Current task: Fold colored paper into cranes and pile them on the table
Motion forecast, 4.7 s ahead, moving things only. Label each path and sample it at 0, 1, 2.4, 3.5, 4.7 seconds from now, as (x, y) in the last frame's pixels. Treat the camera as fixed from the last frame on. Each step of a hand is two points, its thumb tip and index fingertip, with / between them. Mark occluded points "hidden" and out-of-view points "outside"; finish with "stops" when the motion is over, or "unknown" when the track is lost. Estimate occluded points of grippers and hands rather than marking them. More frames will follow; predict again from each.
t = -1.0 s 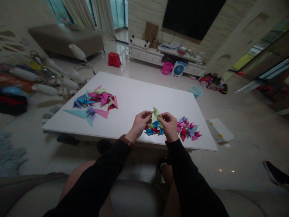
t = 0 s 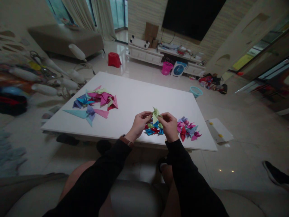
right hand: (157, 117)/(159, 118) (159, 118)/(160, 115) (160, 116)/(160, 115) (162, 114)/(163, 114) (159, 115)/(160, 114)

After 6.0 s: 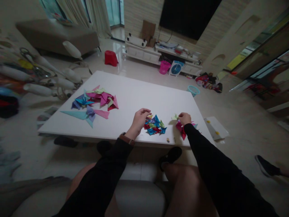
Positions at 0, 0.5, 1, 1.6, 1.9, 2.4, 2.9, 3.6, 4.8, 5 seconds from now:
lavender paper crane: (90, 112) (90, 112) (90, 112) (88, 114) (115, 116) (160, 118) (163, 120) (161, 118) (160, 123) (160, 123)
left hand: (149, 114)/(150, 112) (149, 114)/(150, 112) (145, 110)/(146, 108) (138, 106)/(139, 104) (136, 103)/(137, 101) (153, 116)/(154, 115) (163, 124)/(160, 117) (159, 122)/(161, 121) (157, 122)/(160, 120) (156, 125)/(160, 121)
right hand: (180, 118)/(178, 117) (181, 120)/(180, 119) (122, 117)/(120, 116) (95, 123)/(90, 116) (119, 115)/(118, 116) (163, 119)/(169, 119) (165, 120)/(169, 120) (160, 121)/(166, 115) (162, 120)/(163, 121) (163, 120)/(162, 121)

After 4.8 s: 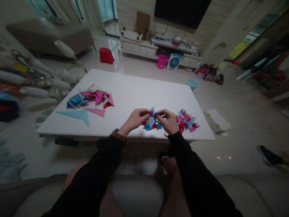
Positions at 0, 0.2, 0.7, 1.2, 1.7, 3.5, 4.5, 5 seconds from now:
lavender paper crane: (152, 117) (152, 117) (152, 117) (175, 105) (177, 111) stops
blue paper crane: (76, 99) (76, 99) (76, 99) (76, 99) (76, 99) (119, 101) (149, 116) (150, 116)
left hand: (151, 116)/(154, 115) (149, 120)/(153, 115) (151, 119)/(152, 117) (148, 116)/(148, 110) (146, 115)/(148, 112) (116, 97)/(118, 96) (148, 117)/(149, 115) (146, 114)/(148, 112)
right hand: (156, 114)/(156, 115) (156, 115)/(156, 115) (155, 116)/(156, 117) (178, 106)/(178, 106) (179, 112)/(180, 112) (121, 100)/(123, 101) (151, 117)/(150, 119) (152, 116)/(151, 119)

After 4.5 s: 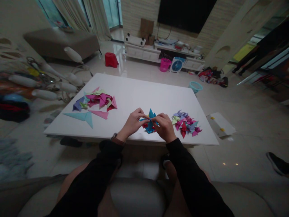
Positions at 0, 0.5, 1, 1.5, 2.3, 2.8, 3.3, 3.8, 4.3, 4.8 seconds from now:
blue paper crane: (151, 119) (151, 120) (151, 121) (151, 121) (185, 116) stops
small pink paper crane: hidden hidden hidden hidden hidden hidden (90, 105) (93, 107) (134, 110) (148, 121)
left hand: (149, 120)/(150, 119) (148, 118)/(149, 116) (148, 121)/(147, 121) (147, 115)/(147, 117) (144, 115)/(146, 111) (136, 114)/(138, 110) (98, 107)/(97, 106) (95, 109)/(96, 108) (131, 114)/(132, 113) (148, 121)/(148, 121)
right hand: (152, 121)/(151, 123) (153, 120)/(152, 122) (153, 121)/(153, 123) (155, 120)/(154, 119) (190, 117)/(190, 114) (154, 114)/(156, 112) (145, 121)/(146, 123) (150, 118)/(150, 121) (154, 115)/(153, 114) (149, 119)/(149, 120)

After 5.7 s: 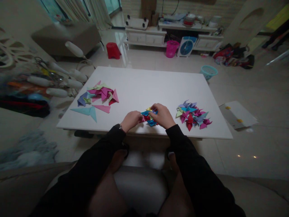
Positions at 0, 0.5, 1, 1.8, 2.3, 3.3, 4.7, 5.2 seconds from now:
small green paper crane: (88, 101) (88, 101) (88, 101) (88, 101) (105, 105) (151, 116) (140, 118) hidden
pink folded paper plane: (115, 95) (115, 95) (115, 95) (115, 95) (115, 95) (115, 95) (115, 95) (124, 95)
left hand: (141, 120)/(140, 122) (144, 122)/(144, 124) (142, 118)/(143, 118) (104, 107)/(103, 105) unknown
right hand: (150, 113)/(151, 112) (161, 107)/(161, 108) (161, 119)/(161, 116) (157, 113)/(160, 112) (155, 113)/(157, 113) (153, 115)/(153, 115) (161, 111)/(161, 111) (162, 110)/(161, 110)

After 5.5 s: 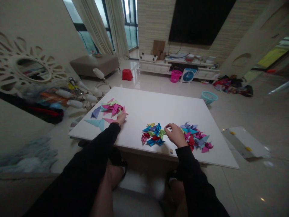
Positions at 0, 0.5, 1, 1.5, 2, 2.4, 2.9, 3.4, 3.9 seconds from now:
pink folded paper plane: (139, 113) (153, 113) (153, 121) (152, 117) (158, 103) (156, 108) stops
pink folded paper plane: (110, 121) (110, 121) (110, 121) (110, 121) (110, 121) (110, 121) (108, 121) (126, 122) (152, 123)
right hand: (165, 128)/(165, 129) (167, 128)/(164, 121) (157, 126)/(157, 126) (158, 120)/(160, 121) (158, 104)/(157, 105) (147, 106)/(149, 104) (120, 118)/(119, 118) unknown

